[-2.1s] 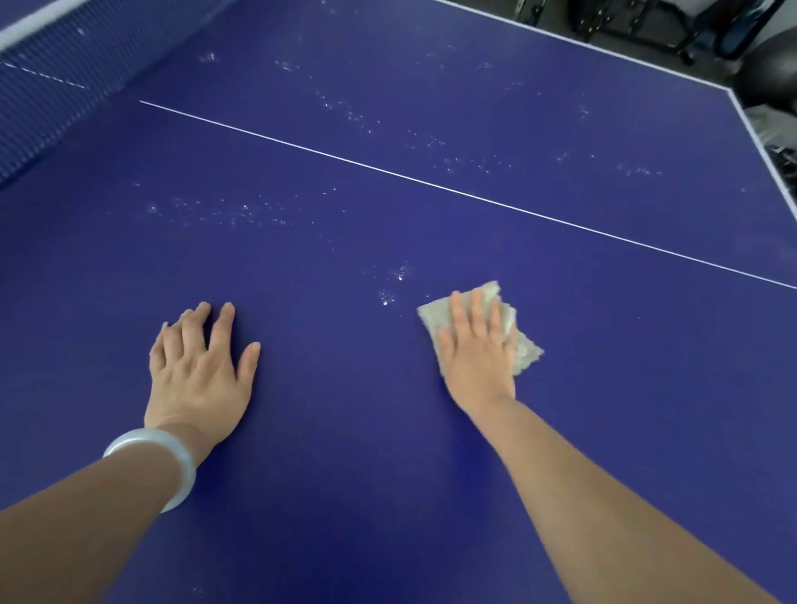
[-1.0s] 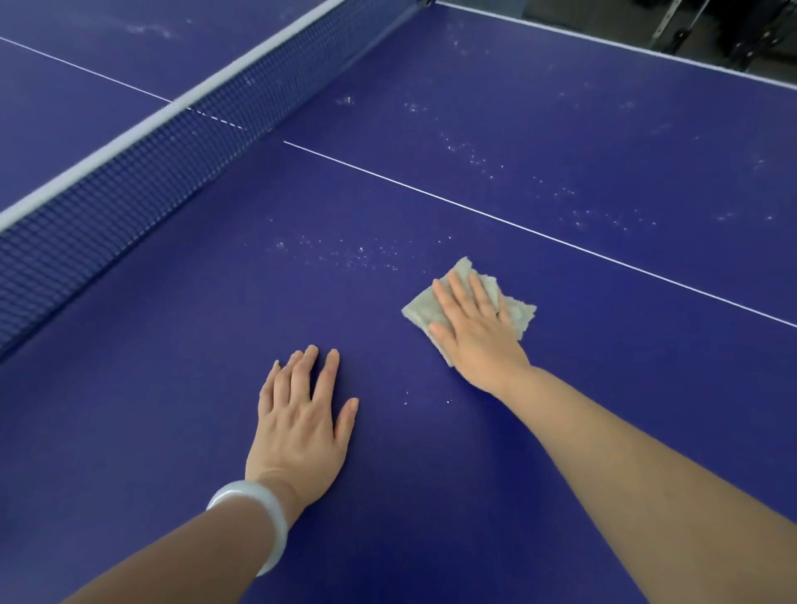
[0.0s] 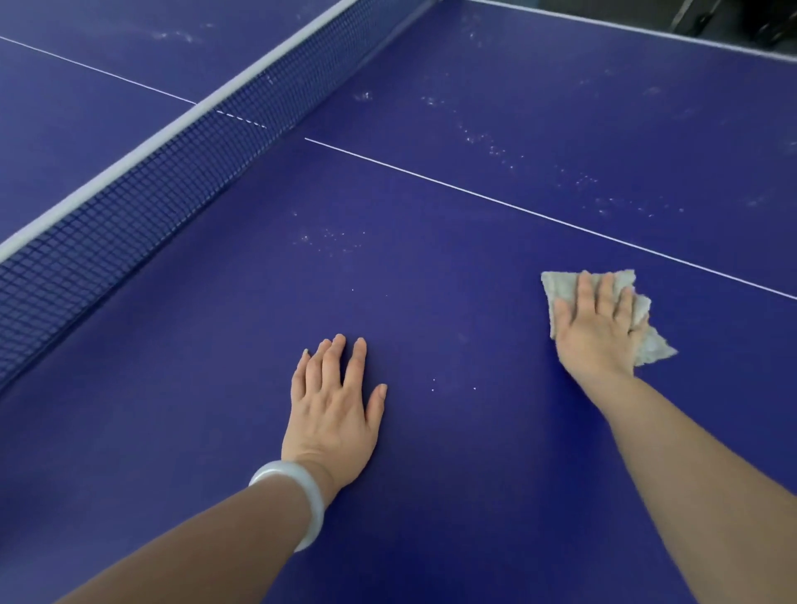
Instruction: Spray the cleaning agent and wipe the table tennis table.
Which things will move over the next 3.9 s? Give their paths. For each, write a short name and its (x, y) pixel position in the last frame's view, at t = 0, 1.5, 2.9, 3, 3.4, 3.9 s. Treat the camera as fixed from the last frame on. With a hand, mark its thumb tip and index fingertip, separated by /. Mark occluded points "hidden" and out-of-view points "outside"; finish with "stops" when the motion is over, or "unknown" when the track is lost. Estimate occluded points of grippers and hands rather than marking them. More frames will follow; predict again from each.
grey cleaning cloth: (603, 316) (401, 318) (383, 197) (351, 181) (280, 188) (303, 222)
left hand: (379, 384)/(356, 345) (209, 343)/(202, 315) (212, 345)/(206, 321) stops
right hand: (567, 300)/(590, 275) (370, 321)/(394, 286) (354, 189)/(373, 168) (322, 170)/(341, 151) (251, 196)/(245, 173) (270, 222)/(288, 195)

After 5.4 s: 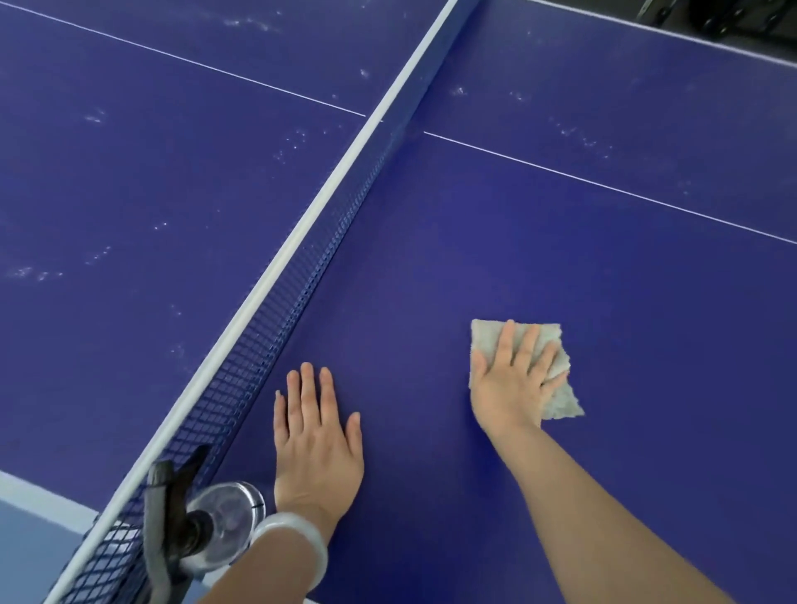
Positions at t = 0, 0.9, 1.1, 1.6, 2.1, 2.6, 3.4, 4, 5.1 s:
grey cleaning cloth: (522, 366) (638, 481) (531, 485) (600, 545) outside outside outside outside outside
left hand: (350, 413)/(318, 377) (351, 413)/(318, 373) (352, 417)/(318, 371) (407, 499)/(373, 433) (424, 531)/(377, 432) (435, 553)/(378, 434) (433, 553)/(374, 431) (424, 544)/(381, 434) (354, 564)/(320, 487)
right hand: (482, 351)/(516, 323) (597, 451)/(639, 429) (487, 482)/(515, 437) (563, 533)/(588, 485) (623, 579)/(664, 548) (707, 576)/(730, 535) outside outside/(629, 599) outside

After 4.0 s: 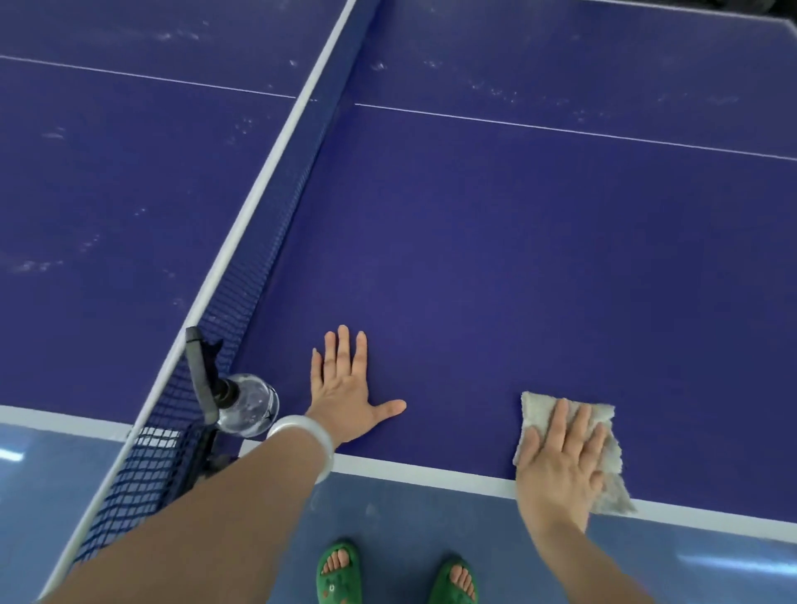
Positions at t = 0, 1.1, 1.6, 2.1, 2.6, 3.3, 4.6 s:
grey cleaning cloth: (572, 450) (586, 474) (561, 483) (642, 533) outside outside outside
left hand: (406, 398)/(358, 329) (355, 424)/(317, 372) (355, 426)/(320, 370) (472, 471)/(455, 427) outside/(787, 563) outside outside
right hand: (532, 431)/(563, 402) (558, 451)/(589, 431) (528, 472)/(537, 433) (646, 538)/(647, 523) outside outside outside

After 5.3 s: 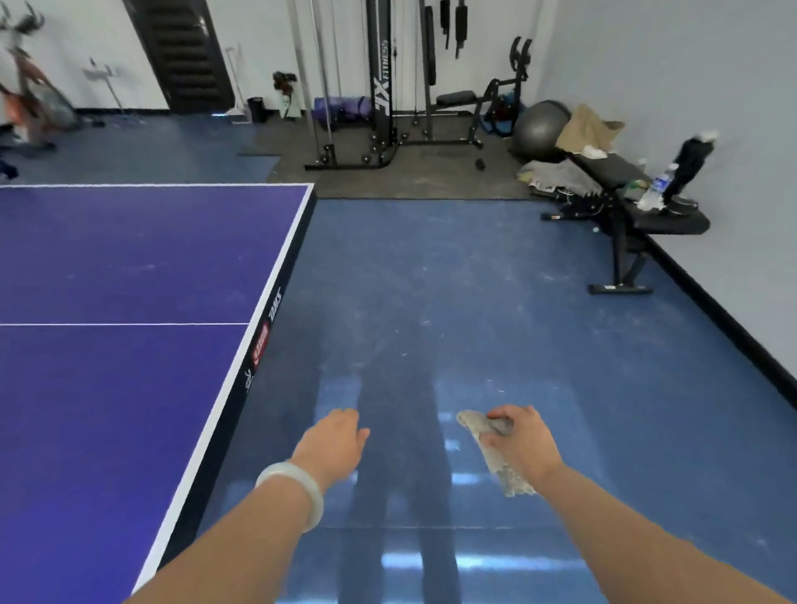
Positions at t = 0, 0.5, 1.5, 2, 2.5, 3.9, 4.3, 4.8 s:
grey cleaning cloth: (494, 451) (387, 327) (260, 273) (244, 294) (226, 276) (226, 282) (242, 272) (250, 258)
left hand: (362, 429)/(352, 431) (293, 347)/(283, 351) (237, 314)/(229, 327) (196, 342)/(169, 353) (195, 345)/(169, 364) stops
right hand: (487, 436)/(487, 419) (378, 324)/(376, 313) (255, 273)/(248, 269) (238, 288)/(225, 288) (217, 286)/(202, 281) (211, 290)/(199, 277) (234, 281)/(220, 276) (244, 266)/(230, 262)

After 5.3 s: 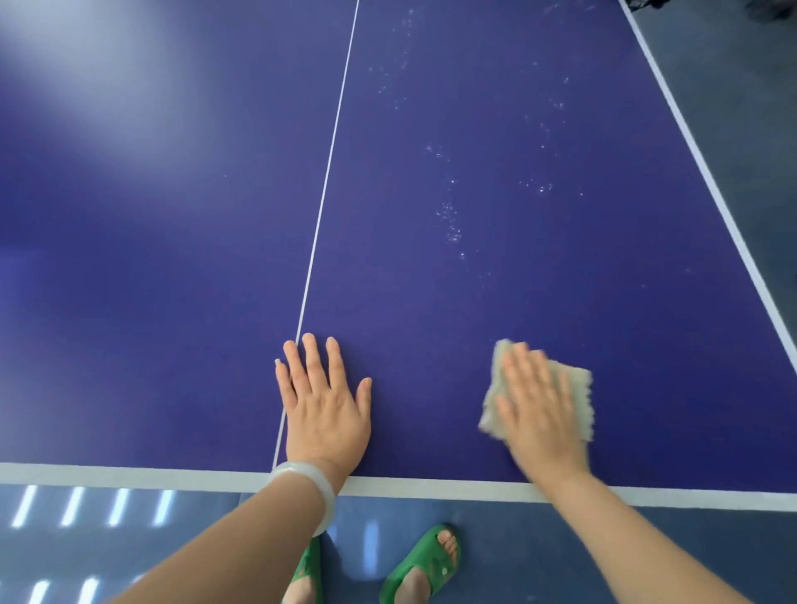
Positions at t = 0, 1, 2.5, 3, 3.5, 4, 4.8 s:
grey cleaning cloth: (537, 395) (441, 341) (541, 412) (547, 448) (629, 438) (742, 459) (759, 378)
left hand: (362, 379)/(326, 349) (362, 378)/(325, 346) (362, 380)/(329, 347) (362, 381)/(328, 347) (366, 381)/(334, 349) (528, 376)/(477, 350) (529, 374)/(477, 348)
right hand: (508, 390)/(517, 352) (408, 359)/(400, 318) (505, 391)/(537, 362) (505, 425)/(541, 393) (593, 438)/(598, 395) (702, 464)/(699, 420) (725, 364)/(739, 334)

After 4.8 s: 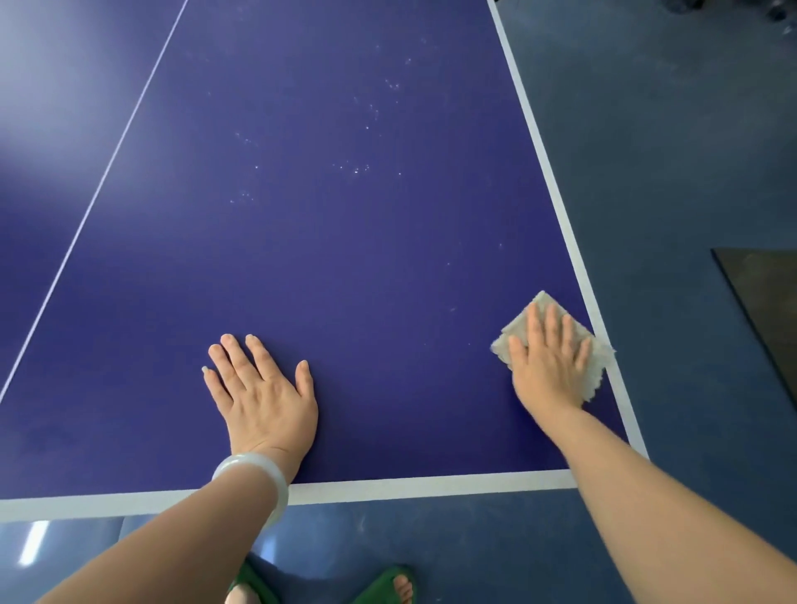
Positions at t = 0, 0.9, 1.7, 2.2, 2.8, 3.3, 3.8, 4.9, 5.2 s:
grey cleaning cloth: (552, 349) (529, 316) (425, 337) (501, 273) (574, 309) (558, 314) (549, 283) (531, 229) (506, 149)
left hand: (296, 363)/(240, 339) (296, 361)/(245, 340) (299, 363)/(249, 346) (300, 357)/(247, 340) (450, 337)/(399, 336) (450, 336)/(398, 339) (454, 334)/(399, 344) (485, 302)/(448, 331) (483, 301)/(445, 330)
right hand: (518, 336)/(538, 305) (495, 301)/(516, 274) (400, 364)/(382, 324) (473, 284)/(472, 244) (564, 340)/(532, 313) (558, 348)/(521, 327) (553, 313)/(520, 302) (542, 261)/(506, 251) (491, 166)/(472, 141)

